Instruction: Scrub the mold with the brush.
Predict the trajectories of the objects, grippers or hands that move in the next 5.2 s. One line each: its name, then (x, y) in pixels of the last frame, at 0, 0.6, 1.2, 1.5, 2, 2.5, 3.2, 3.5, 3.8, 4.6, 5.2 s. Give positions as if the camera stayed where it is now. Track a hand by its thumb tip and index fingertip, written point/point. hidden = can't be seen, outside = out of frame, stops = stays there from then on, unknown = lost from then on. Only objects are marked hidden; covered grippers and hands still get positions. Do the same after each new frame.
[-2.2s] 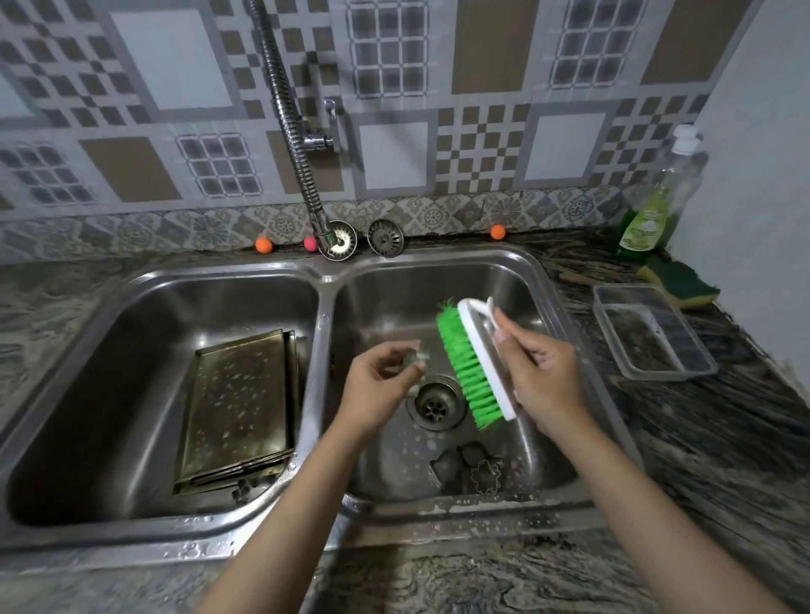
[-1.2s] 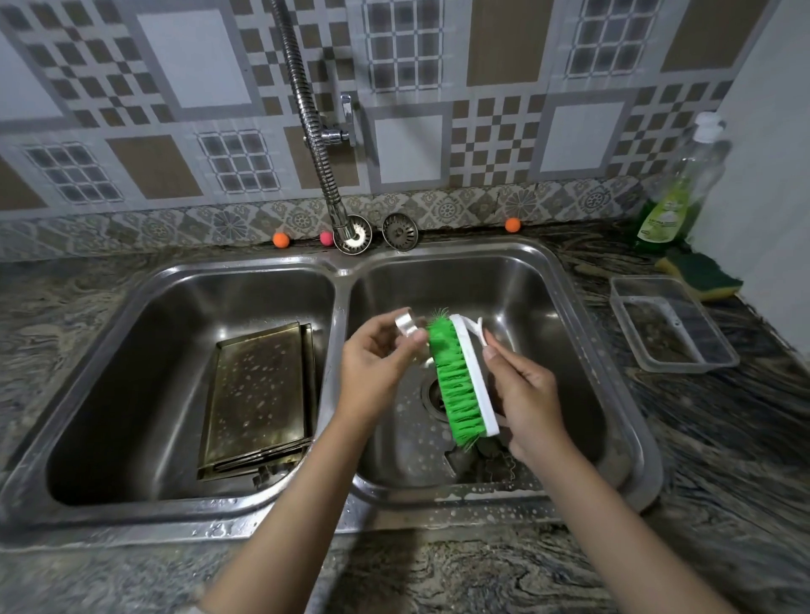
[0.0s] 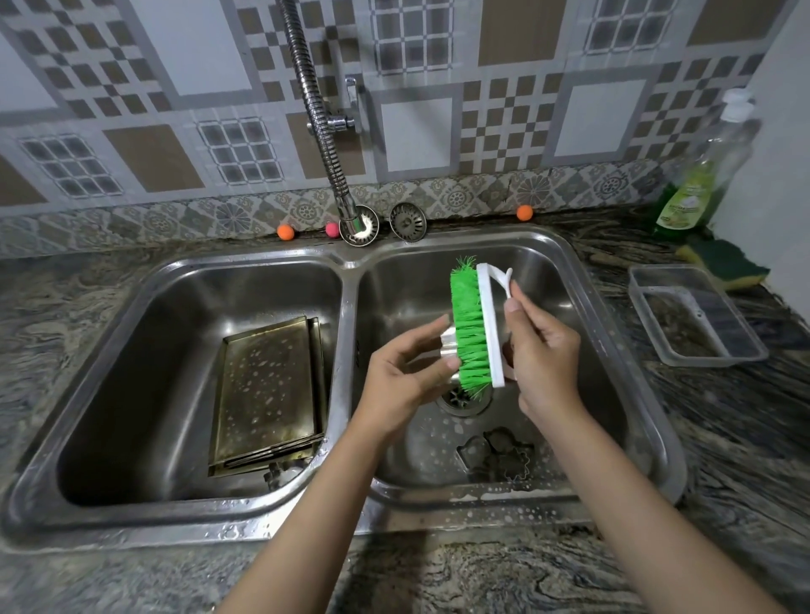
green and white scrub brush: (480, 325) (460, 334) (440, 400) (423, 434) (496, 403) (594, 396) (715, 289) (677, 311) (692, 286) (562, 324) (542, 342)
small metal cookie mold: (449, 343) (431, 327) (274, 426) (274, 462) (283, 466) stops
small angular metal cookie mold: (473, 454) (473, 454) (473, 454) (473, 454) (473, 454) (477, 444) (483, 377) (495, 369) (502, 360) (510, 339) (485, 351)
left hand: (455, 362)/(452, 324) (441, 335)/(439, 322) (273, 446)/(279, 409) (264, 480)/(294, 446) (376, 386)/(380, 366) (492, 460)/(488, 418) (503, 372)/(503, 363) (514, 370)/(513, 354) (522, 358)/(515, 339) (514, 332)/(517, 319) (499, 355)/(484, 324)
right hand: (506, 302)/(507, 279) (486, 307)/(483, 287) (459, 369)/(457, 347) (440, 402)/(440, 378) (520, 375)/(522, 352) (619, 370)/(623, 345) (738, 258)/(739, 245) (685, 286)/(683, 275) (718, 258)/(720, 243) (583, 299)/(586, 268) (561, 314)/(566, 289)

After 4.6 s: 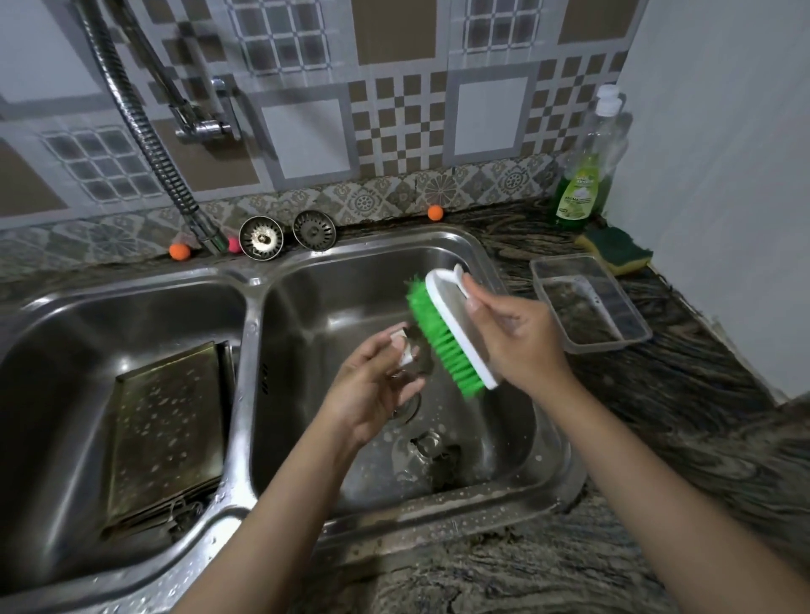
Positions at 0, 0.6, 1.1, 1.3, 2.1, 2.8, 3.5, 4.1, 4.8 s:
green and white scrub brush: (452, 330) (434, 351) (416, 372) (429, 347) (410, 339) (324, 416) (385, 406) (525, 385) (598, 289)
small angular metal cookie mold: (404, 351) (377, 367) (373, 358) (403, 375) (383, 350) (145, 464) (136, 522) hidden hidden
small fluted metal cookie mold: (442, 468) (442, 468) (442, 468) (442, 468) (442, 468) (442, 468) (442, 468) (442, 464) (437, 393)
left hand: (409, 342)/(414, 328) (396, 368)/(381, 337) (382, 349)/(376, 334) (404, 359)/(406, 335) (391, 338)/(396, 319) (168, 470)/(166, 429) (226, 410)/(234, 390) (456, 480)/(446, 448) (450, 384)/(448, 382)
right hand: (469, 303)/(469, 271) (451, 320)/(449, 294) (440, 338)/(437, 316) (453, 315)/(452, 292) (433, 312)/(437, 285) (338, 383)/(331, 355) (404, 377)/(399, 356) (543, 359)/(545, 332) (625, 266)/(629, 247)

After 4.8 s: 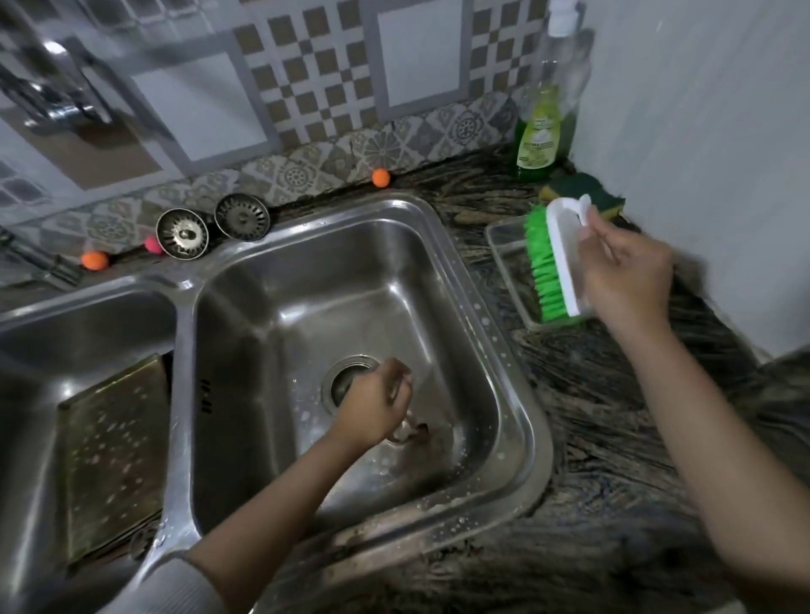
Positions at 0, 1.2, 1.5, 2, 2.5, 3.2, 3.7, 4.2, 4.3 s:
green and white scrub brush: (557, 260) (414, 377) (396, 349) (367, 362) (386, 382) (385, 381) (355, 412) (321, 428) (329, 432)
small fluted metal cookie mold: (397, 386) (370, 372) (384, 373) (354, 380) (342, 376) (351, 390) (311, 361) (285, 385) (257, 399)
left hand: (407, 378)/(406, 376) (378, 365)/(388, 333) (378, 374)/(390, 343) (348, 377)/(356, 356) (356, 382)/(337, 357) (342, 367)/(351, 346) (310, 359)/(315, 338) (281, 377)/(288, 359) (235, 390)/(249, 369)
right hand: (584, 232)/(590, 206) (434, 346)/(431, 304) (411, 317)/(400, 275) (382, 327)/(374, 292) (403, 346)/(391, 314) (401, 341)/(393, 317) (366, 373)/(359, 344) (334, 391)/(327, 359) (332, 394)/(322, 363)

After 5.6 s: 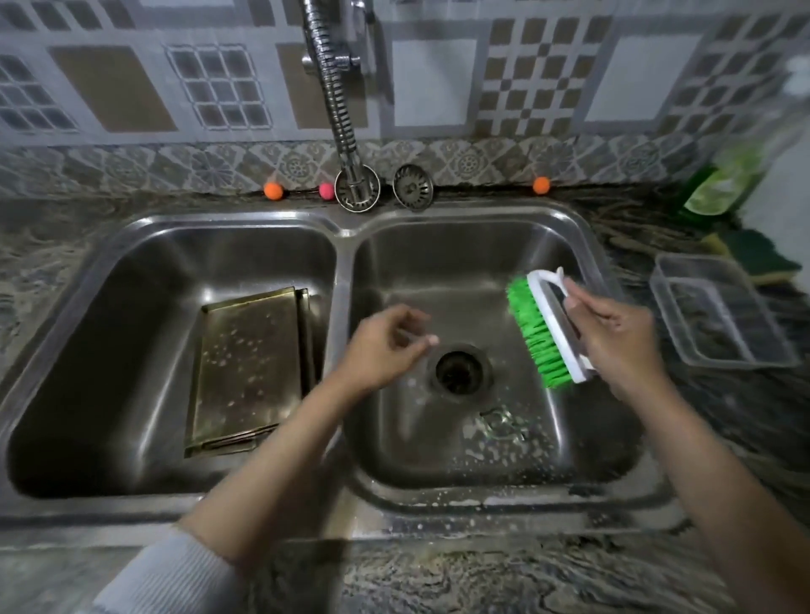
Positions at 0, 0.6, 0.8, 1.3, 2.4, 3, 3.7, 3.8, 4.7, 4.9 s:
green and white scrub brush: (548, 328) (734, 293) (701, 310) (707, 295) (567, 314) (568, 350) (568, 337) (570, 339) (521, 396) (513, 386)
rounded metal cookie mold: (502, 424) (518, 425) (533, 402) (548, 358) (553, 332) (528, 351) (548, 354) (548, 358) (471, 333) (413, 351)
left hand: (437, 343)/(426, 328) (512, 420)/(512, 408) (533, 420)/(530, 394) (554, 378)/(564, 344) (550, 328)/(557, 308) (544, 374)/(533, 343) (554, 348)/(556, 317) (555, 356)/(558, 322) (473, 327)/(470, 305) (419, 358)/(409, 324)
right hand: (563, 301)/(563, 274) (766, 260)/(766, 244) (725, 282)/(722, 266) (749, 263)/(749, 243) (610, 288)/(611, 259) (600, 322)/(602, 294) (611, 315)/(620, 286) (611, 317)/(619, 290) (553, 366)/(556, 341) (544, 357)/(544, 334)

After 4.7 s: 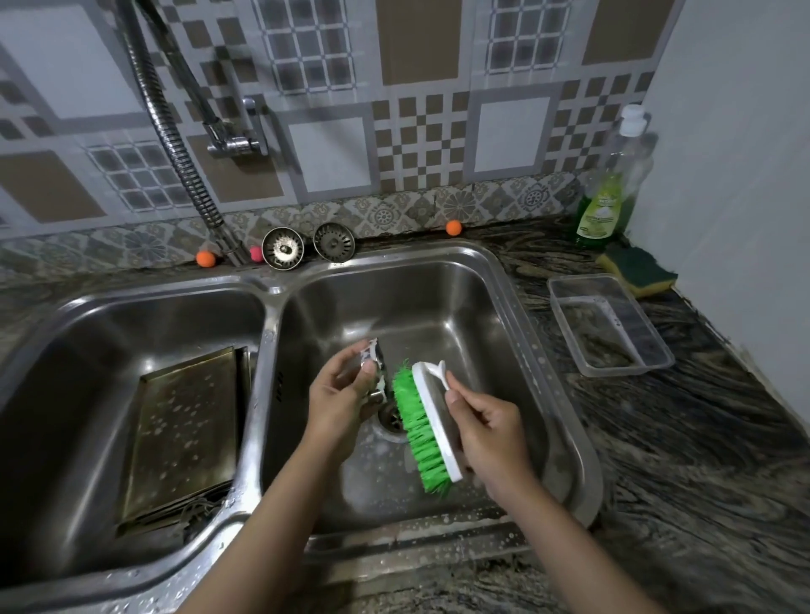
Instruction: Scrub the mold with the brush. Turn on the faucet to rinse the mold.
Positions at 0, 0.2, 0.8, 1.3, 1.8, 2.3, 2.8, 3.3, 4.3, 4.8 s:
green and white scrub brush: (428, 425) (421, 416) (288, 436) (350, 445) (528, 447) (615, 427) (644, 413) (644, 413) hidden hidden
rounded metal cookie mold: (373, 371) (321, 394) (215, 511) hidden hidden hidden hidden hidden hidden hidden
flexible chrome faucet spout: (172, 142) (172, 142) (172, 142) (172, 142) (172, 142) (172, 142) (172, 142) (149, 103) (78, 87) (77, 88)
chrome faucet lever handle: (254, 123) (254, 123) (254, 123) (254, 123) (254, 123) (254, 123) (254, 123) (256, 121) (260, 116) (261, 149)
left hand: (375, 365)/(372, 344) (325, 401)/(314, 369) (173, 518)/(214, 496) (266, 437)/(256, 392) (299, 438)/(269, 388) (298, 441)/(269, 390) (283, 405)/(256, 364) (206, 162)/(131, 106) (90, 238)/(55, 164) (92, 237)/(53, 163)
right hand: (446, 393)/(444, 368) (438, 385)/(433, 363) (289, 406)/(286, 378) (349, 422)/(351, 391) (524, 428)/(540, 402) (617, 408)/(626, 387) (490, 360)/(516, 339) (292, 226)/(294, 241) (259, 119)/(259, 104) (261, 159)/(259, 153)

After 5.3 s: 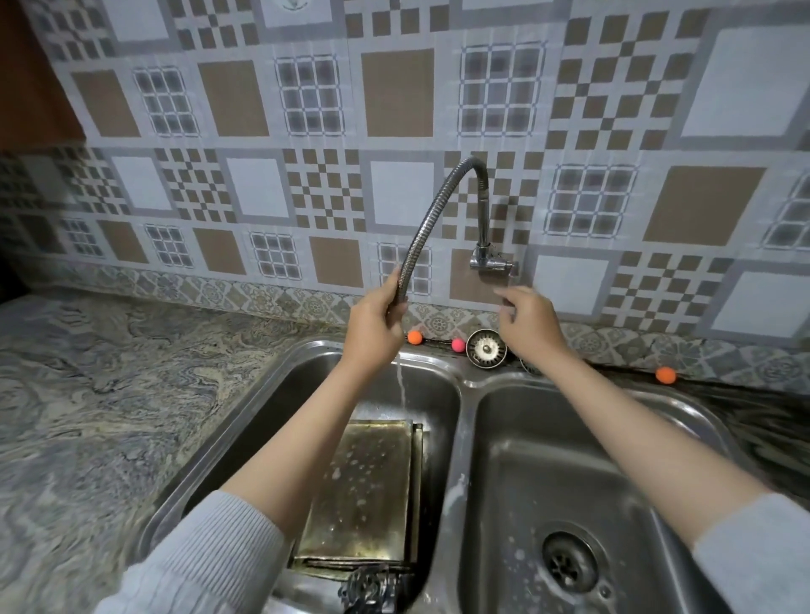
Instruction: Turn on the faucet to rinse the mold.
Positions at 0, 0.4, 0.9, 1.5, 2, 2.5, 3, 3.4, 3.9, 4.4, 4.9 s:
rounded metal cookie mold: (376, 586) (376, 586) (362, 597) (385, 585) (399, 418) (408, 411) (402, 402) (409, 395) (412, 396) (427, 400) (387, 389)
flexible chrome faucet spout: (429, 222) (429, 250) stops
left hand: (396, 309)/(402, 269) (352, 395)/(361, 384) (332, 538)/(354, 515) (334, 530)/(353, 510) (385, 411)/(391, 394) (404, 388)/(412, 382) (402, 386)/(414, 373) (397, 396)/(403, 378) (393, 397)/(400, 391) (412, 395)/(415, 387) (370, 381)/(379, 373)
right hand: (503, 307)/(496, 289) (414, 425)/(411, 419) (345, 588)/(366, 560) (392, 579)/(389, 582) (403, 427)/(405, 421) (398, 414)/(405, 407) (398, 398)/(395, 392) (407, 374)/(405, 383) (414, 389)/(423, 384) (435, 390)/(444, 392) (405, 375)/(407, 391)

